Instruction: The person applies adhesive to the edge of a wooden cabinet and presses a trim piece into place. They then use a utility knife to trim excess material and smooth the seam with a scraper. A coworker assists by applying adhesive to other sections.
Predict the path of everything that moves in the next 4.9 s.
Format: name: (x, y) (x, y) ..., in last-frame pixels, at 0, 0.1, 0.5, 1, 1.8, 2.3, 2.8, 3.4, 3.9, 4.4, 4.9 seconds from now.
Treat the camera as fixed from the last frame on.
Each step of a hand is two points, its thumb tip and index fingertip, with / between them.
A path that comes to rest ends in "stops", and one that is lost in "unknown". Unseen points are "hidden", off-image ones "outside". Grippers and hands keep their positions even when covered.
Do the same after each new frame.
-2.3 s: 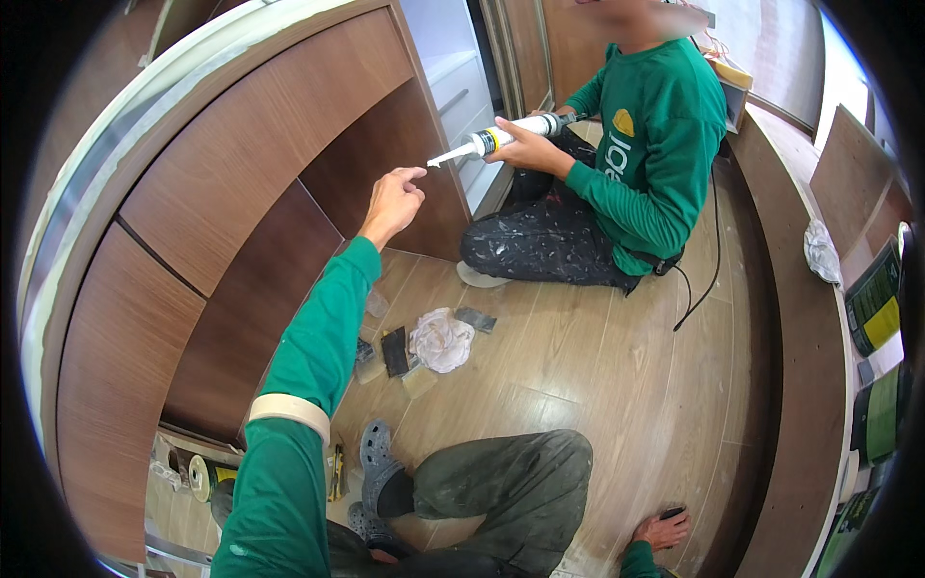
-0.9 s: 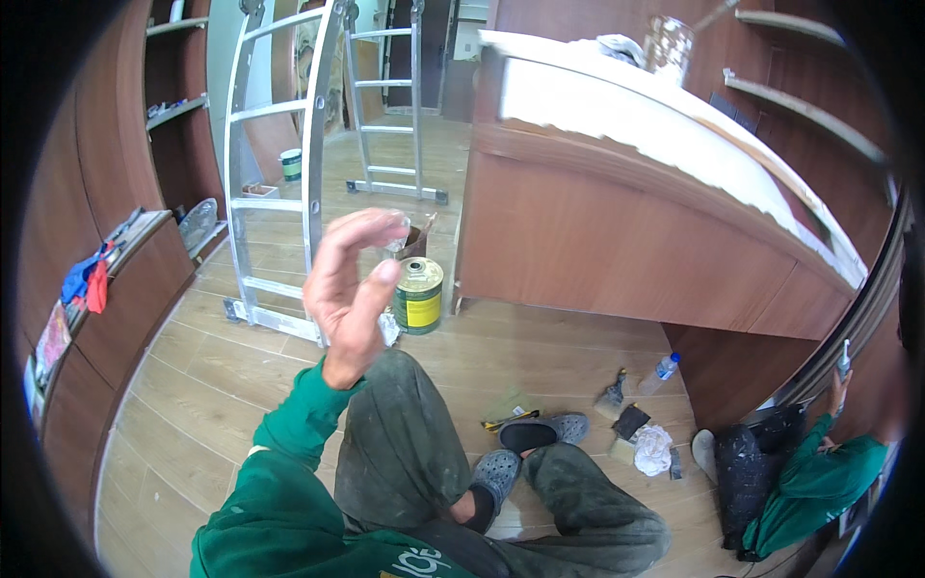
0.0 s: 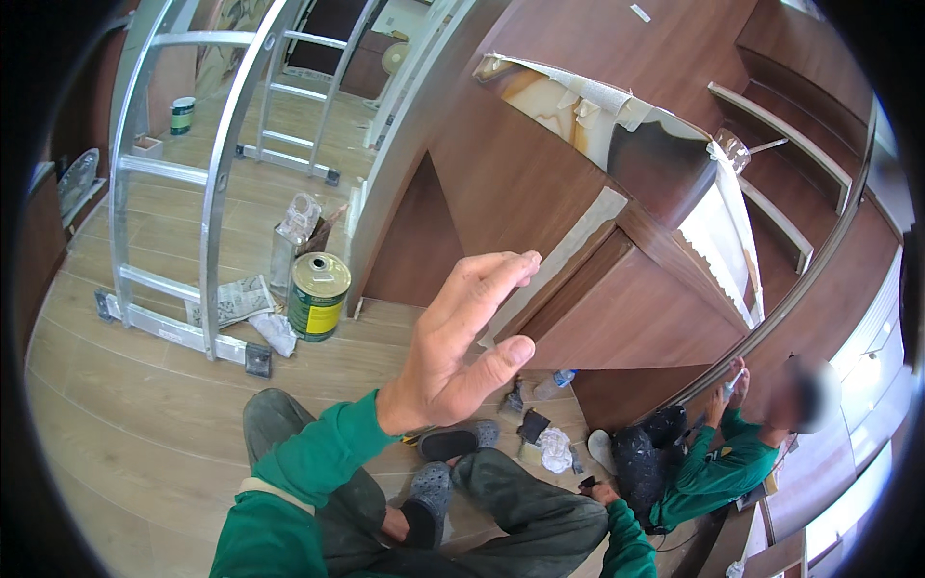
left hand: (525, 350)/(526, 255) (525, 353)/(528, 256) (540, 349)/(558, 258) (549, 344)/(550, 253) (555, 335)/(555, 254) (552, 342)/(552, 260) (534, 325)/(533, 243) (510, 330)/(569, 250) (513, 319)/(573, 250) (504, 306)/(555, 251) (510, 317)/(535, 234)

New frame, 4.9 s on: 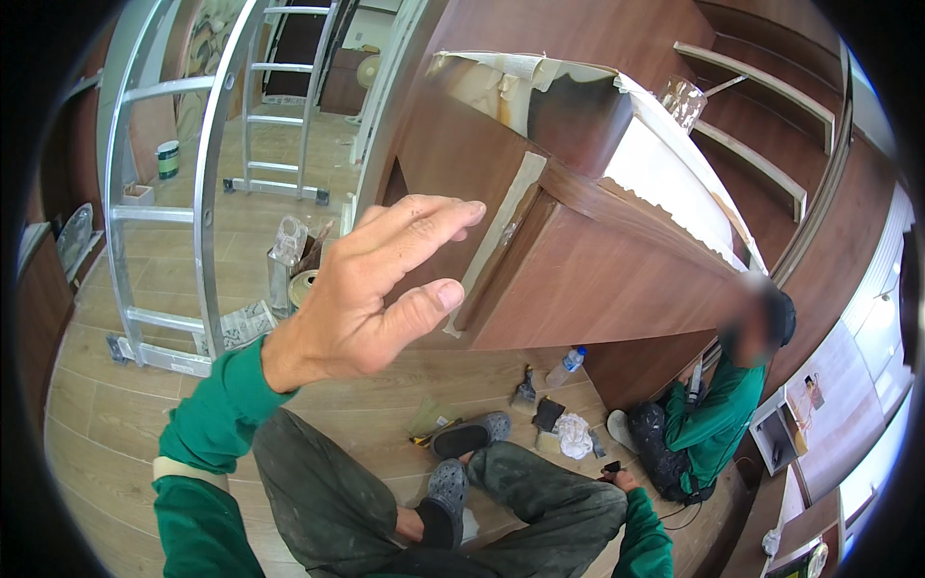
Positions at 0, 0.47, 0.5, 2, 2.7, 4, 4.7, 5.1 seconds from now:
dark sandpaper sheet: (611, 468) (610, 470) (612, 470) (611, 469) (610, 470) (614, 471) (632, 473) (640, 471)
left hand: (453, 296)/(470, 212) (473, 303)/(503, 231) (473, 303)/(504, 229) (485, 284)/(487, 236) (500, 229)/(498, 218) (489, 236)/(495, 219) (448, 251)/(439, 209) (476, 307)/(426, 234)
right hand: (601, 476)/(600, 473) (601, 476)/(602, 476) (602, 477)/(604, 477) (602, 470)/(601, 473) (605, 470)/(601, 474) (607, 471)/(604, 473) (618, 482)/(621, 479) (626, 479)/(629, 477)

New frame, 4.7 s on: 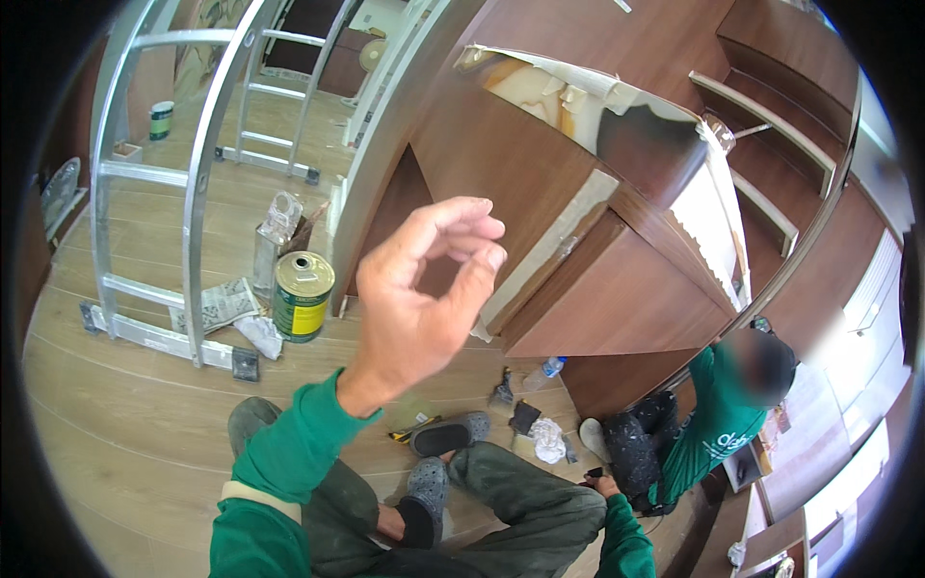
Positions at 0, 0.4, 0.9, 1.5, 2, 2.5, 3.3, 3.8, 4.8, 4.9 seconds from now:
dark sandpaper sheet: (594, 474) (601, 473) (598, 469) (594, 463) (598, 389) (591, 385) (588, 389) (578, 410) outside outside
left hand: (489, 252)/(483, 208) (510, 312)/(475, 233) (566, 266)/(530, 174) (533, 280)/(523, 180) (445, 301)/(423, 238) (487, 292)/(469, 232) (533, 237)/(509, 181) (430, 320)/(417, 254) (643, 428)/(652, 414) (653, 424)/(661, 411)
right hand: (581, 482)/(583, 480) (588, 479)/(590, 478) (589, 470)/(582, 468) (585, 463)/(583, 463) (627, 371)/(611, 354) (619, 365)/(604, 354) (617, 367)/(602, 353) (582, 393)/(577, 373) outside outside

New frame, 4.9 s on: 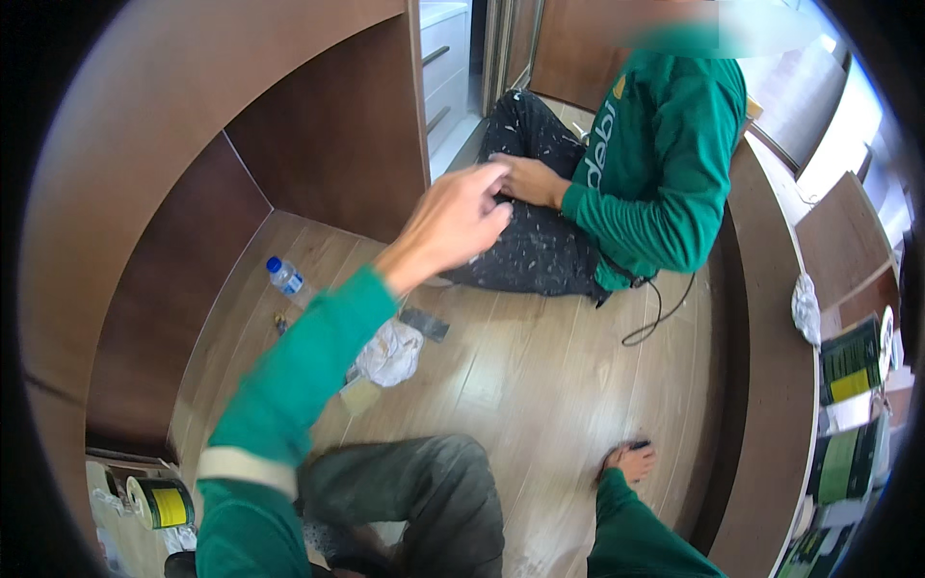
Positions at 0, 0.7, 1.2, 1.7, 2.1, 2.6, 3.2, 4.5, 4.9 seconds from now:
left hand: (489, 227)/(489, 182) (526, 63)/(494, 51) (498, 47)/(465, 31) (460, 83)/(450, 72) (423, 92)/(420, 80) (399, 161)/(374, 99) (394, 165)/(395, 82) (328, 298)/(350, 254) (281, 397)/(302, 349)

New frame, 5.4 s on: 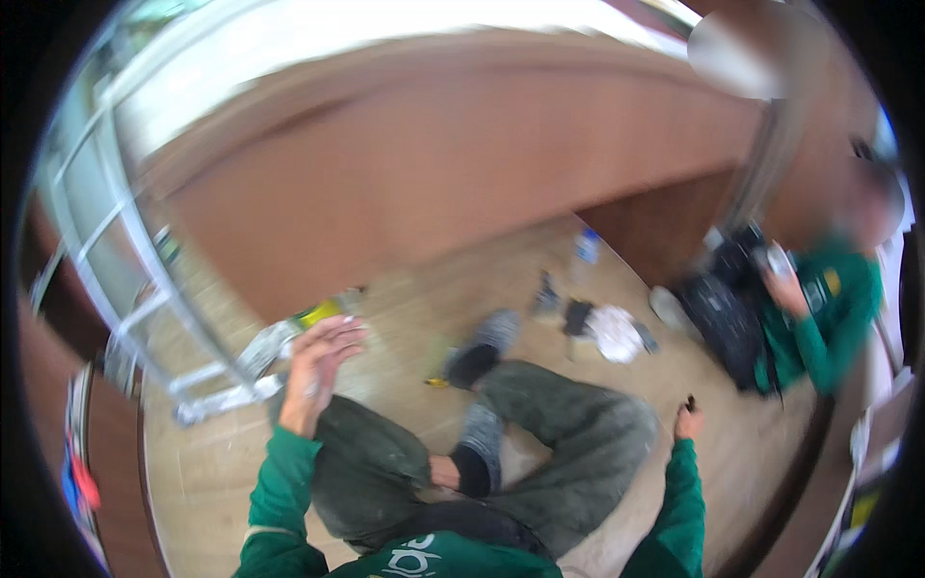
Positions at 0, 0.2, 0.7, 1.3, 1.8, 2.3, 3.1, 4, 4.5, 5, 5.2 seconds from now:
dark sandpaper sheet: (691, 403) (671, 344) (621, 359) (627, 362) (623, 362) (622, 360) (619, 362) stops
left hand: (334, 341)/(347, 317) (265, 352)/(259, 322) (219, 300)/(187, 251) (229, 282)/(203, 225) (234, 283)/(204, 222) (213, 277)/(197, 235) (203, 226)/(198, 216) (221, 229)/(216, 204) (221, 214)/(218, 201) (198, 220)/(206, 211) (199, 219)/(199, 211)
right hand: (684, 405)/(690, 396) (661, 351)/(663, 340) (617, 367)/(624, 360) (625, 374)/(633, 368) (619, 373)/(627, 365) (617, 373)/(625, 366) (613, 372)/(622, 365) (611, 371)/(620, 363) stops

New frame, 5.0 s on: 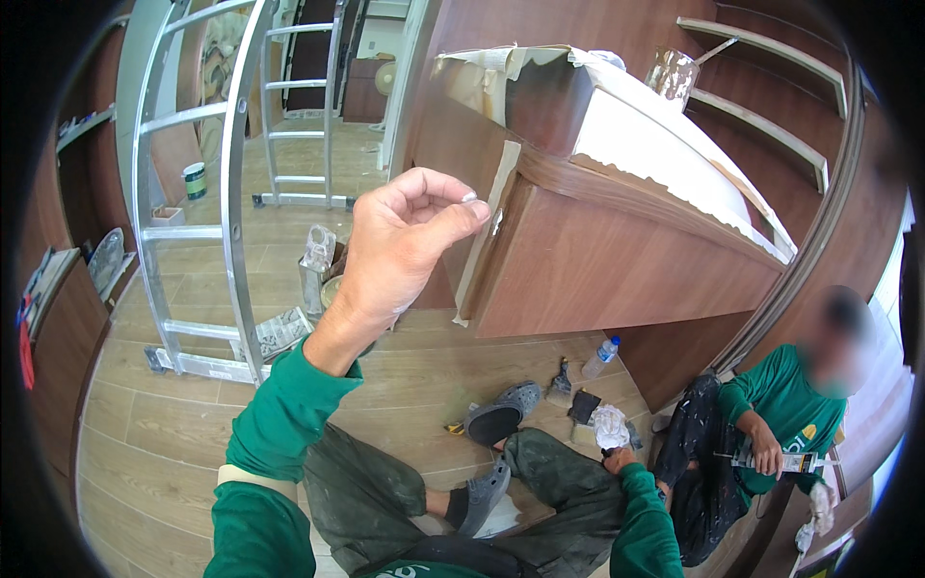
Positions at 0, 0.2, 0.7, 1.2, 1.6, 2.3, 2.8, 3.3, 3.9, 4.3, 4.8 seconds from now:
dark sandpaper sheet: (607, 454) (604, 453) (605, 453) (606, 453) (607, 453) (609, 414) (610, 364) stops
left hand: (479, 206)/(475, 200) (490, 207)/(476, 197) (496, 210)/(479, 197) (488, 230)/(474, 207) (447, 246)/(445, 203) (316, 424)/(304, 422) (308, 465)/(304, 454) (302, 452)/(289, 441) (395, 330)/(374, 286) (389, 301)/(373, 271) (367, 304)/(352, 273)
right hand: (600, 458)/(606, 456) (599, 457)/(604, 453) (599, 459)/(605, 454) (600, 459)/(605, 453) (600, 459)/(607, 452) (607, 394)/(602, 388) (629, 330)/(618, 331) (631, 336)/(622, 336) (628, 342)/(622, 335) (645, 338)/(630, 324) (633, 344)/(628, 322)

